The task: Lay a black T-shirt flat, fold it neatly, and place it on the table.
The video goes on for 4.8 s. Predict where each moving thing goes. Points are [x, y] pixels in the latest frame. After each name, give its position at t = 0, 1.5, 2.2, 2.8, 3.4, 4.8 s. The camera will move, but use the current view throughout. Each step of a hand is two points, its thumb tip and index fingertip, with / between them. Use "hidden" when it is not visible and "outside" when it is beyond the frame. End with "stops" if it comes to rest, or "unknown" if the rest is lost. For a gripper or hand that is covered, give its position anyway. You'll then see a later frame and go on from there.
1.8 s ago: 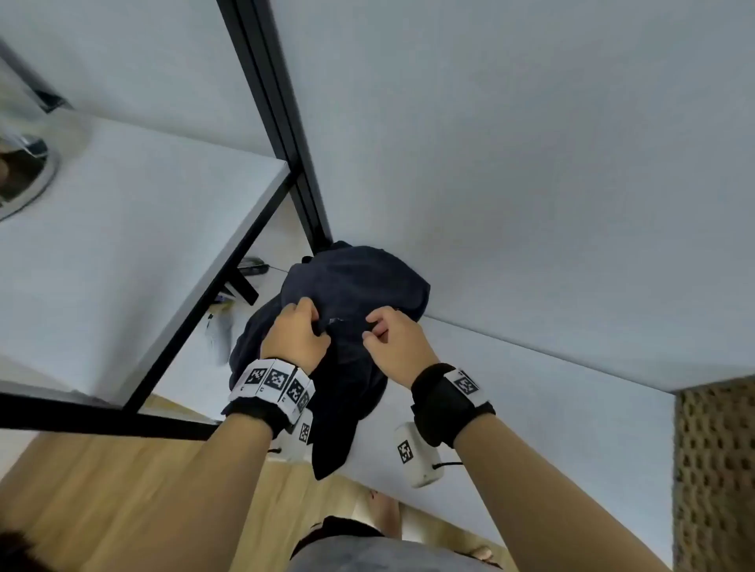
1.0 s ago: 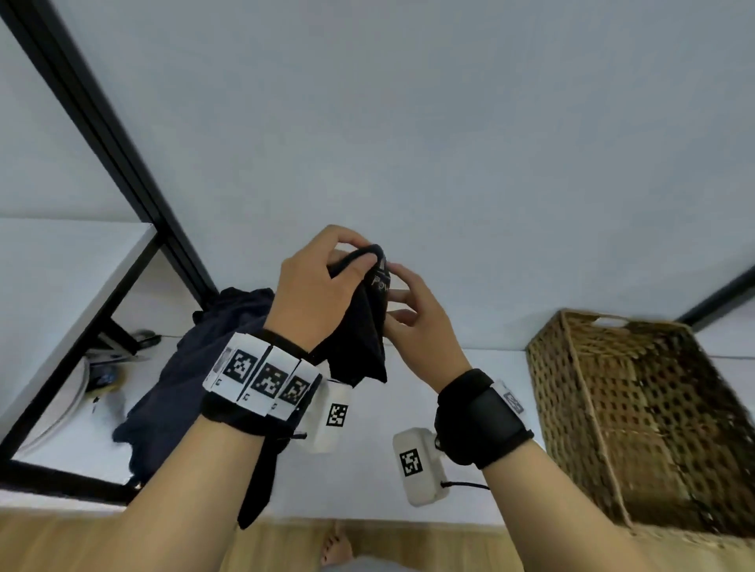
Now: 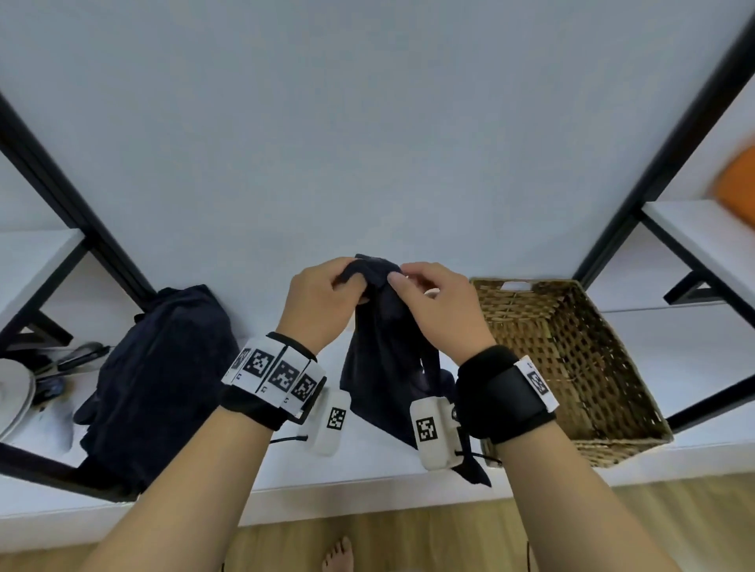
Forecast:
black cloth with white logo: [392, 354] [357, 470] [363, 432] [358, 413] [357, 417] [355, 399]
left hand: [360, 275]/[382, 265] [302, 440]/[311, 440] [297, 409]/[304, 417] [285, 372]/[287, 371] [303, 384]/[296, 363] [320, 407]/[315, 388]
right hand: [394, 274]/[392, 275] [415, 462]/[422, 463] [426, 386]/[423, 388] [416, 351]/[427, 349] [407, 369]/[414, 353] [417, 421]/[416, 413]

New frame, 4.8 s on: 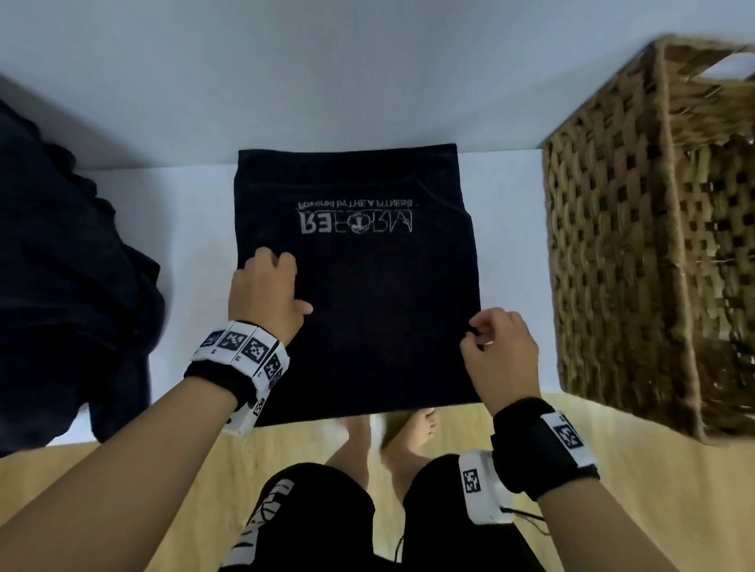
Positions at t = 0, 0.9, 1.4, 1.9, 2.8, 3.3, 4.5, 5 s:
black cloth with white logo: [363, 295] [362, 305] [367, 319] [371, 339] [363, 296] [363, 281] [354, 241] [357, 244]
left hand: [304, 304]/[291, 271] [264, 447]/[249, 439] [262, 434]/[262, 443] [213, 312]/[199, 313] [251, 363]/[244, 354] [242, 364]/[222, 352] [230, 161]/[226, 170] [254, 163]/[247, 162]
right hand: [470, 336]/[469, 324] [465, 409]/[463, 416] [495, 408]/[487, 414] [537, 288]/[516, 279] [477, 349]/[488, 335] [492, 321]/[491, 307] [455, 156]/[458, 156] [444, 157]/[448, 156]

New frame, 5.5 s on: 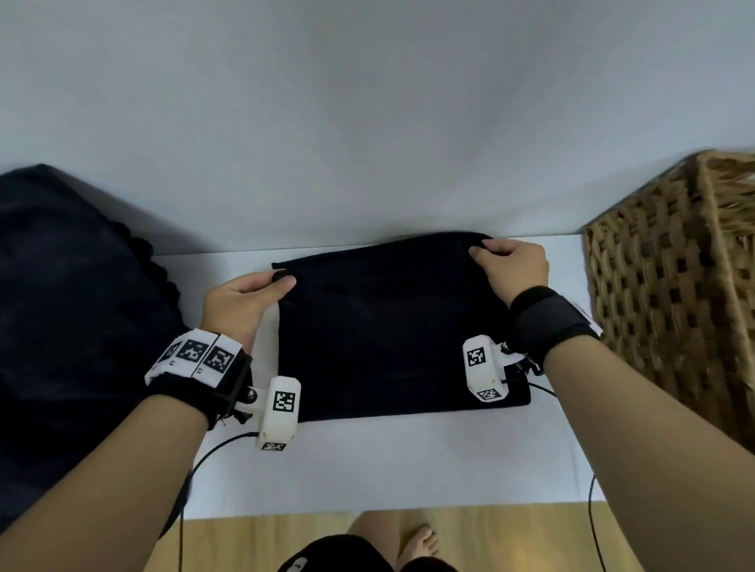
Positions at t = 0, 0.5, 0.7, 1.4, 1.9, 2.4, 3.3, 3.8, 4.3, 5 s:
black cloth with white logo: [392, 330] [429, 386] [474, 527] [412, 542] [417, 306] [412, 382] [403, 342] [402, 335] [402, 335] [380, 381]
left hand: [294, 279]/[284, 273] [202, 374]/[196, 347] outside outside [57, 268]/[84, 253] [237, 429]/[251, 437] [274, 295]/[281, 303] [314, 290]/[308, 277] [318, 330]/[306, 289] [316, 379]/[299, 343]
right hand: [472, 246]/[479, 244] [656, 337]/[682, 340] outside outside outside [581, 429]/[574, 430] [522, 293]/[521, 299] [495, 292]/[500, 271] [466, 319]/[496, 277] [433, 374]/[446, 338]

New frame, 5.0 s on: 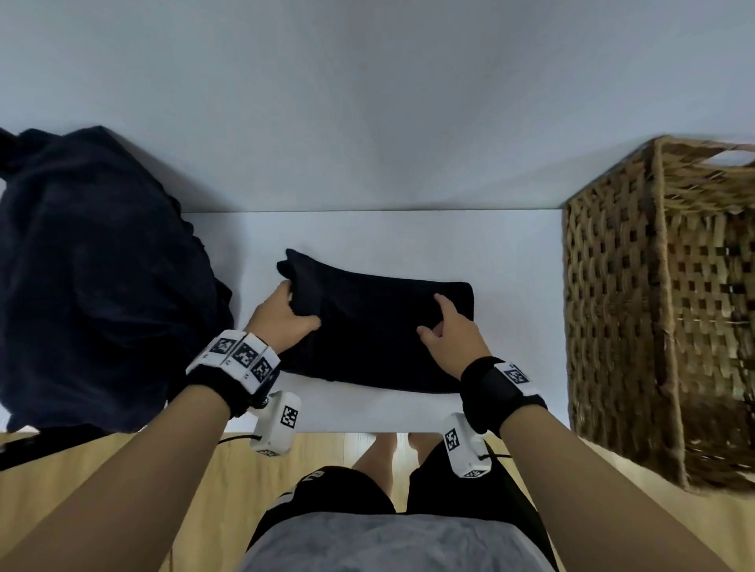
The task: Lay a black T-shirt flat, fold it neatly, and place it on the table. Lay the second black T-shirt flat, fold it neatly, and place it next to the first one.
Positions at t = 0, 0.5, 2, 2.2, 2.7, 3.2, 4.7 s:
black cloth with white logo: [375, 328] [420, 334] [521, 247] [527, 245] [516, 250] stops
black cloth with white logo: [100, 277] [100, 277] [100, 277] [100, 277] [100, 277] [100, 277] [448, 427]
left hand: [321, 320]/[307, 292] [426, 347]/[424, 314] [493, 267]/[466, 231] [491, 266]/[462, 230] [180, 275]/[182, 262] [77, 274]/[76, 290] [300, 487]/[301, 503]
right hand: [420, 323]/[435, 295] [440, 323]/[434, 319] [529, 298]/[541, 262] [531, 294]/[539, 260] [299, 294]/[282, 291] [179, 309]/[168, 306] outside

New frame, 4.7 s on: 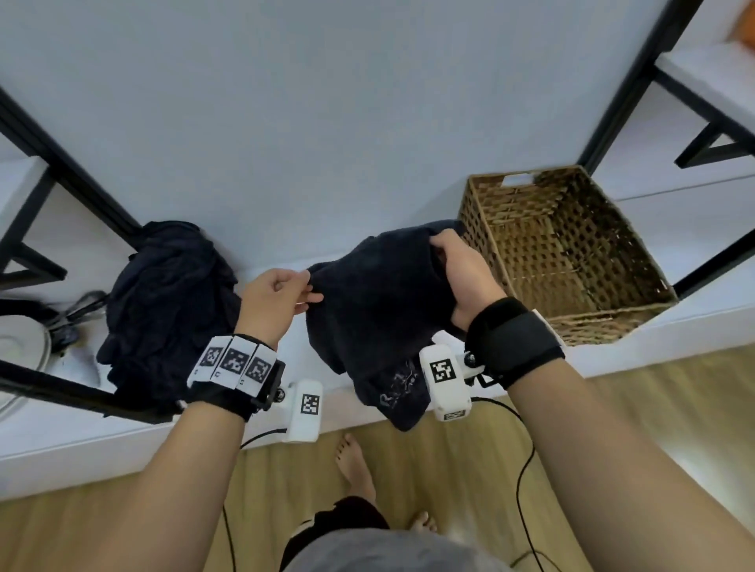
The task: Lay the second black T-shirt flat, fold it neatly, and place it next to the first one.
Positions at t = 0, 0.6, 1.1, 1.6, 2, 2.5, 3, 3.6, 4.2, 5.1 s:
black cloth with white logo: [383, 307] [393, 356] [375, 345] [345, 331] [342, 335] [348, 340] [347, 334] [346, 325] [346, 321] [337, 317]
left hand: [304, 273]/[305, 282] [372, 382]/[369, 352] [295, 327]/[291, 332] [271, 288]/[274, 288] [270, 287]/[272, 300] [298, 307]/[286, 299] [311, 338]/[308, 300] [307, 317]/[308, 289] [290, 383]/[284, 390] [254, 348]/[253, 341]
right hand: [423, 239]/[401, 249] [403, 279]/[397, 272] [424, 277]/[420, 276] [392, 277]/[399, 278] [373, 282]/[370, 282] [373, 336]/[381, 302] [367, 313]/[376, 280] [394, 319]/[394, 310] [410, 364]/[416, 366] [405, 311]/[409, 307]

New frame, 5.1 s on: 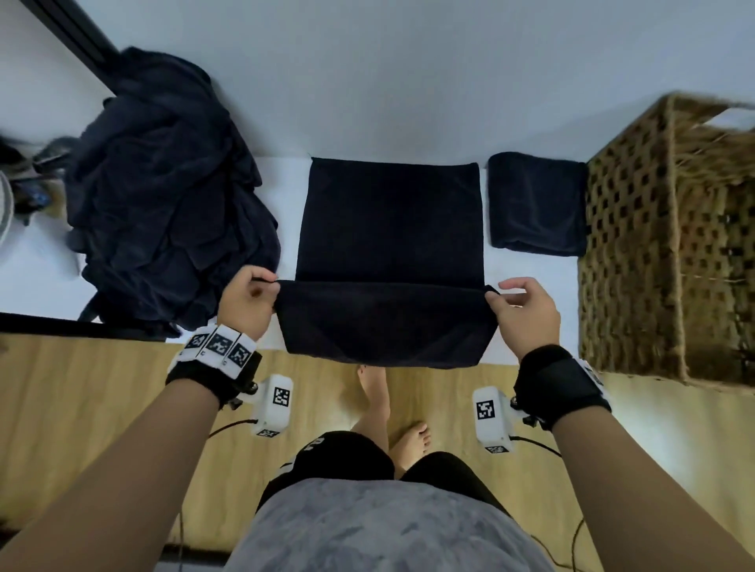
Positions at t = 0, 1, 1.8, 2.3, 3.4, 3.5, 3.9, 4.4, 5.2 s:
black cloth with white logo: [389, 265] [387, 256] [389, 272] [394, 236] [391, 219] [391, 218] [392, 217] [402, 199] [456, 199]
left hand: [273, 288]/[274, 282] [288, 288]/[287, 280] [283, 348]/[275, 345] [287, 289]/[289, 270] [324, 169]/[319, 165] [330, 164]/[324, 162] [340, 165]/[330, 162] [312, 147]/[309, 146] outside/[171, 20]
right hand: [491, 292]/[498, 288] [472, 305]/[483, 303] [487, 347]/[490, 346] [501, 282]/[489, 267] [476, 170]/[470, 176] [473, 173]/[469, 180] [468, 166]/[466, 169] [510, 167]/[510, 166] outside

